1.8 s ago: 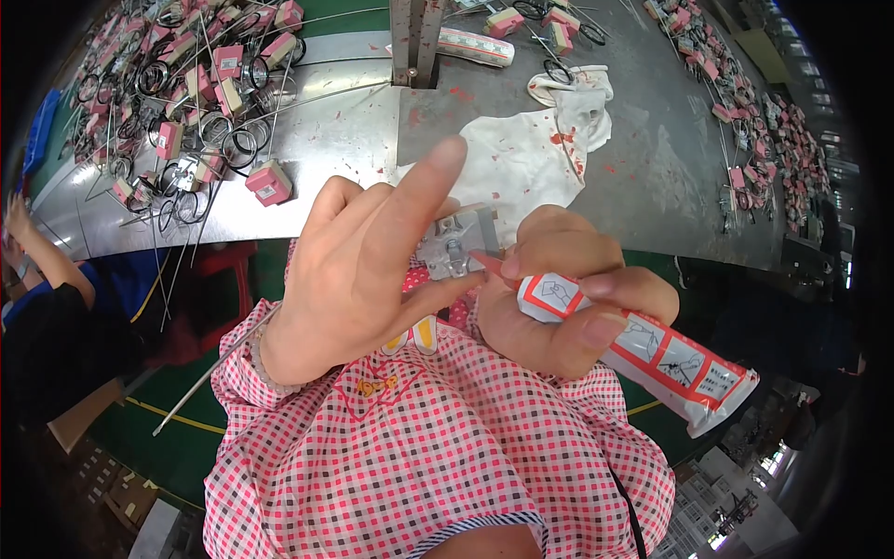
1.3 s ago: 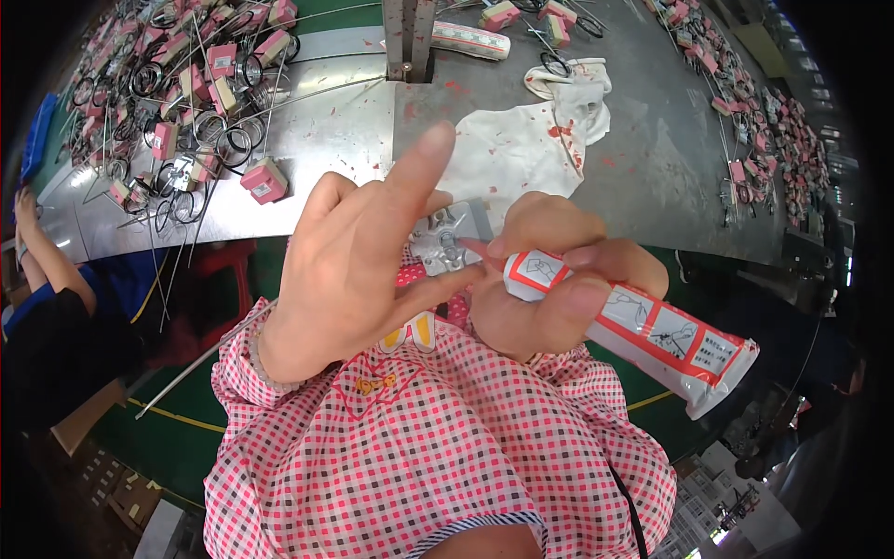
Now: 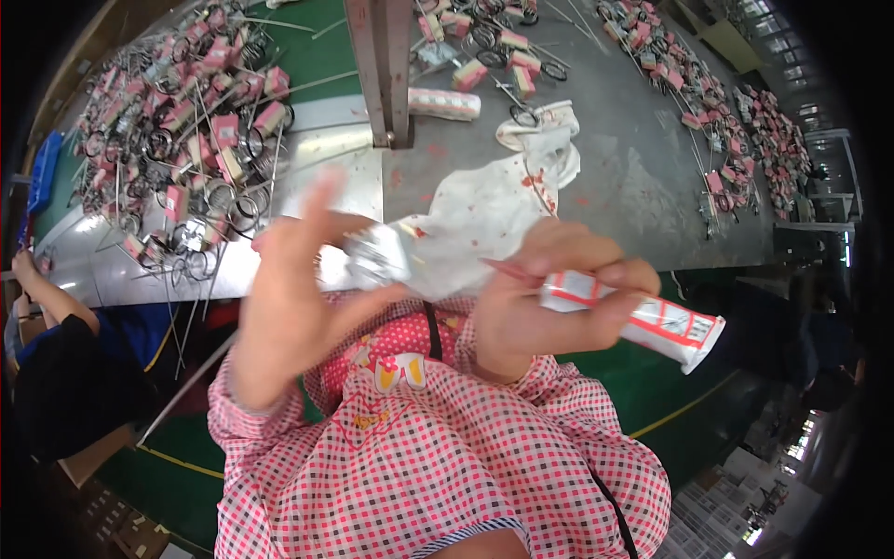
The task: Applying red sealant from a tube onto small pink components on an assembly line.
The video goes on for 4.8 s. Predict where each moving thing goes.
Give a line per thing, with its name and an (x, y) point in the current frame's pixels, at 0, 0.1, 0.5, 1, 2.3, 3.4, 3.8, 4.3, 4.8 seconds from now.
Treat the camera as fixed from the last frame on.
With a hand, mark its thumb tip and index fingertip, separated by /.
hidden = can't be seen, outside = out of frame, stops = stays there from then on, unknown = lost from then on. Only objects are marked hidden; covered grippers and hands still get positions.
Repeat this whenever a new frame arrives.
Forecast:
red and white sealant tube with nozzle: (631, 313) (662, 297) (663, 276) (669, 299) (652, 277) (619, 229) (575, 272) (544, 300) (528, 294)
pink thermostat with coiled probe: (374, 257) (216, 160) hidden hidden hidden hidden hidden hidden hidden
pink thermostat with coiled probe: (469, 74) (469, 74) (469, 74) (469, 74) hidden (266, 301) (371, 312) (374, 326) (375, 329)
left hand: (369, 274)/(306, 160) (229, 179)/(158, 108) (159, 54)/(150, 39) (445, 84)/(457, 57) (361, 93)/(373, 71) (226, 284)/(277, 233) (304, 274)/(389, 262) (297, 289)/(388, 272) (294, 291)/(389, 274)
right hand: (641, 294)/(605, 259) (679, 282)/(645, 256) (670, 254)/(646, 245) (669, 274)/(654, 270) (655, 254)/(638, 251) (612, 201)/(581, 215) (594, 249)/(545, 231) (578, 285)/(517, 270) (559, 278)/(495, 264)

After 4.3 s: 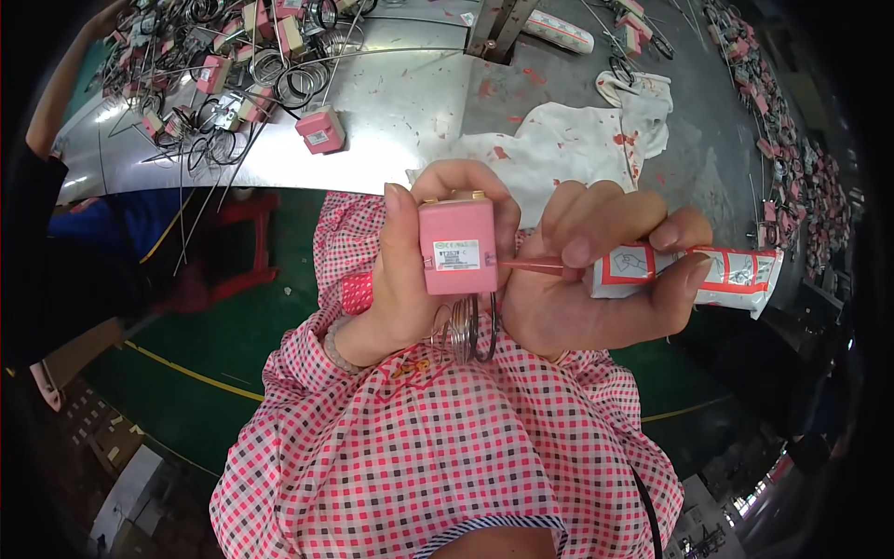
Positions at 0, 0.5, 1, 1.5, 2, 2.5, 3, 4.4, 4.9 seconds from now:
red and white sealant tube with nozzle: (682, 273) (675, 260) (682, 347) (686, 339) (746, 335) (733, 369) (696, 371) (677, 343) (662, 267)
pink thermostat with coiled probe: (458, 246) (460, 249) (476, 252) (466, 233) (466, 176) (541, 217) (541, 206) (535, 192) (493, 158)
left hand: (369, 177)/(492, 184) (366, 178)/(492, 188) (382, 187)/(500, 195) (385, 161)/(500, 176) (465, 233)/(440, 112) (522, 250)/(535, 168) (509, 240)/(533, 177) (483, 222)/(518, 162) (474, 200)/(481, 122)
right hand: (713, 269)/(670, 230) (705, 254)/(653, 214) (695, 365)/(660, 297) (699, 364)/(682, 296) (762, 336)/(751, 280) (751, 390)/(741, 331) (713, 383)/(701, 307) (637, 303)/(636, 268) (673, 261)/(631, 196)

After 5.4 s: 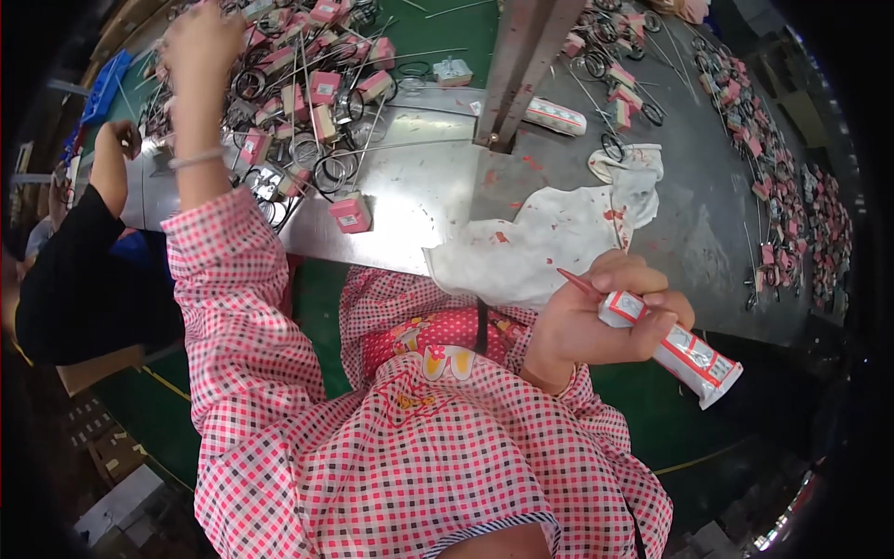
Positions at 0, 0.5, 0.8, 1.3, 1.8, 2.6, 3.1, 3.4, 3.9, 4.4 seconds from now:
red and white sealant tube with nozzle: (670, 344) (691, 352) (690, 335) (652, 318) (638, 327) (625, 320) (615, 389) (623, 391) (660, 386) (623, 379)
pink thermostat with coiled probe: (451, 70) (457, 71) (244, 27) (458, 299) (457, 303) (455, 307) (460, 294) (460, 288) (465, 288) (484, 299)
left hand: (242, 9)/outside (456, 69)/(459, 51) (234, 36)/(270, 5) (376, 266)/(475, 215) (362, 268)/(484, 225) (364, 269)/(483, 231) (372, 271)/(474, 221) (384, 260)/(476, 215) (460, 307)/(451, 214) (469, 327)/(469, 225)
right hand: (680, 311)/(657, 292) (697, 320)/(682, 311) (696, 309)/(676, 299) (690, 321)/(646, 297) (679, 327)/(625, 302) (669, 329)/(612, 300) (636, 422)/(613, 346) (650, 416)/(625, 347) (683, 401)/(660, 346) (625, 377)/(601, 331)

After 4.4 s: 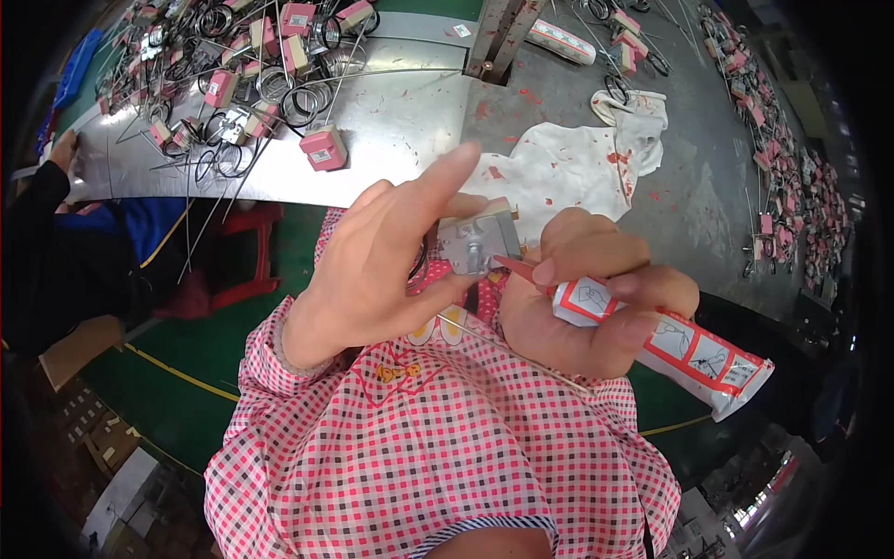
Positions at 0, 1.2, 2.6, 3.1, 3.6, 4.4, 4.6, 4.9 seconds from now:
red and white sealant tube with nozzle: (662, 340) (647, 281) (750, 255) (712, 250) (719, 298) (718, 261) (709, 277) (710, 281)
pink thermostat with coiled probe: hidden hidden hidden hidden outside (463, 242) (491, 256) (486, 257)
left hand: (460, 274)/(460, 147) (446, 266)/(478, 140) unknown
right hand: (664, 337)/(634, 277) (587, 232)/(579, 221) (762, 231)/(734, 212) (715, 226)/(696, 220) (725, 275)/(708, 268) (732, 248)/(704, 232) (736, 265)/(700, 242) (738, 275)/(695, 250)

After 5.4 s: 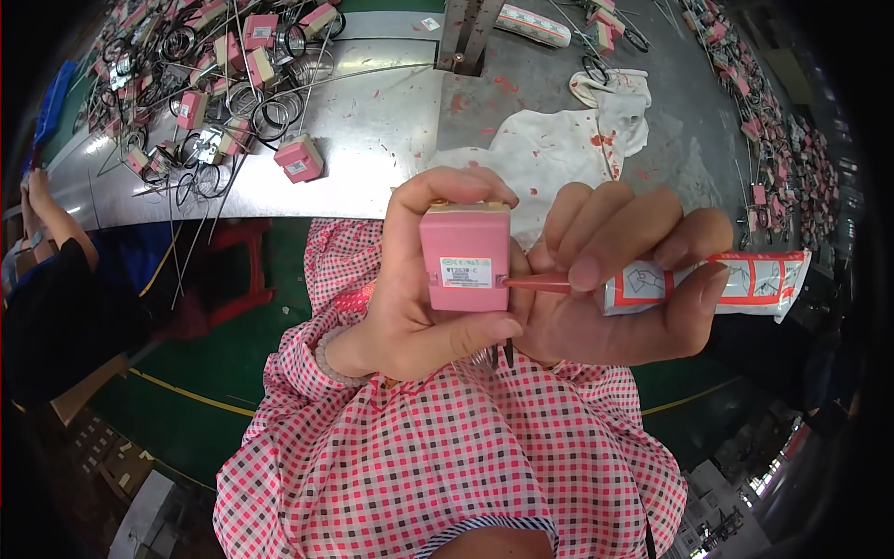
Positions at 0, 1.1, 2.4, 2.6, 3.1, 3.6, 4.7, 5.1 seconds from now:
red and white sealant tube with nozzle: (705, 284) (648, 400) (720, 417) (728, 401) (726, 350) (719, 348) (714, 340) (703, 293)
pink thermostat with coiled probe: (467, 257) (458, 248) (571, 244) (574, 242) (561, 228) (556, 225) (547, 215) (510, 196)
left hand: (510, 329)/(467, 175) (515, 318)/(453, 166) (518, 278)/(568, 216) (497, 272)/(570, 219) (484, 259)/(556, 206) (487, 257)/(553, 203) (477, 253)/(541, 191) (460, 238)/(503, 167)
right hand: (735, 281)/(673, 255) (664, 431)/(647, 344) (739, 432)/(728, 385) (737, 404)/(719, 350) (727, 317)/(686, 275) (709, 304)/(684, 268) (719, 305)/(685, 266) (704, 269)/(658, 214)

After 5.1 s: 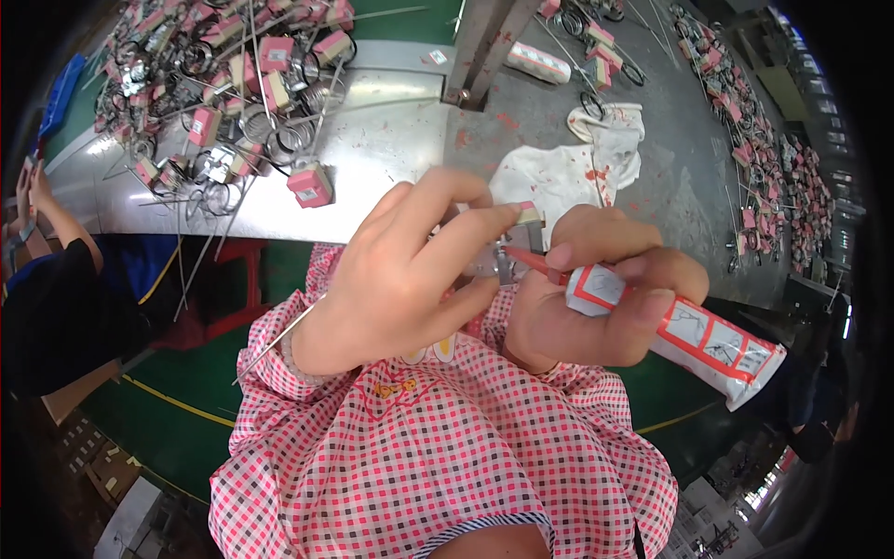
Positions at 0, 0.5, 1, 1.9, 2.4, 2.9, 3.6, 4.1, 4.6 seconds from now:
red and white sealant tube with nozzle: (676, 327) (696, 287) (705, 298) (739, 344) (703, 355) (689, 347) (687, 330) (684, 308) (671, 376)
pink thermostat with coiled probe: (514, 238) (95, 49) hidden hidden hidden hidden hidden hidden hidden
pink thermostat with coiled probe: (602, 71) (602, 71) (602, 71) (611, 224) (527, 309) (512, 312) (510, 305) (507, 305) (501, 294)
right hand: (677, 307)/(641, 262) (698, 252)/(674, 242) (705, 269)/(685, 265) (746, 333)/(733, 323) (717, 356)/(689, 340) (704, 339)/(666, 333) (695, 318)/(655, 311) (690, 286)/(648, 286) (682, 365)/(642, 334)

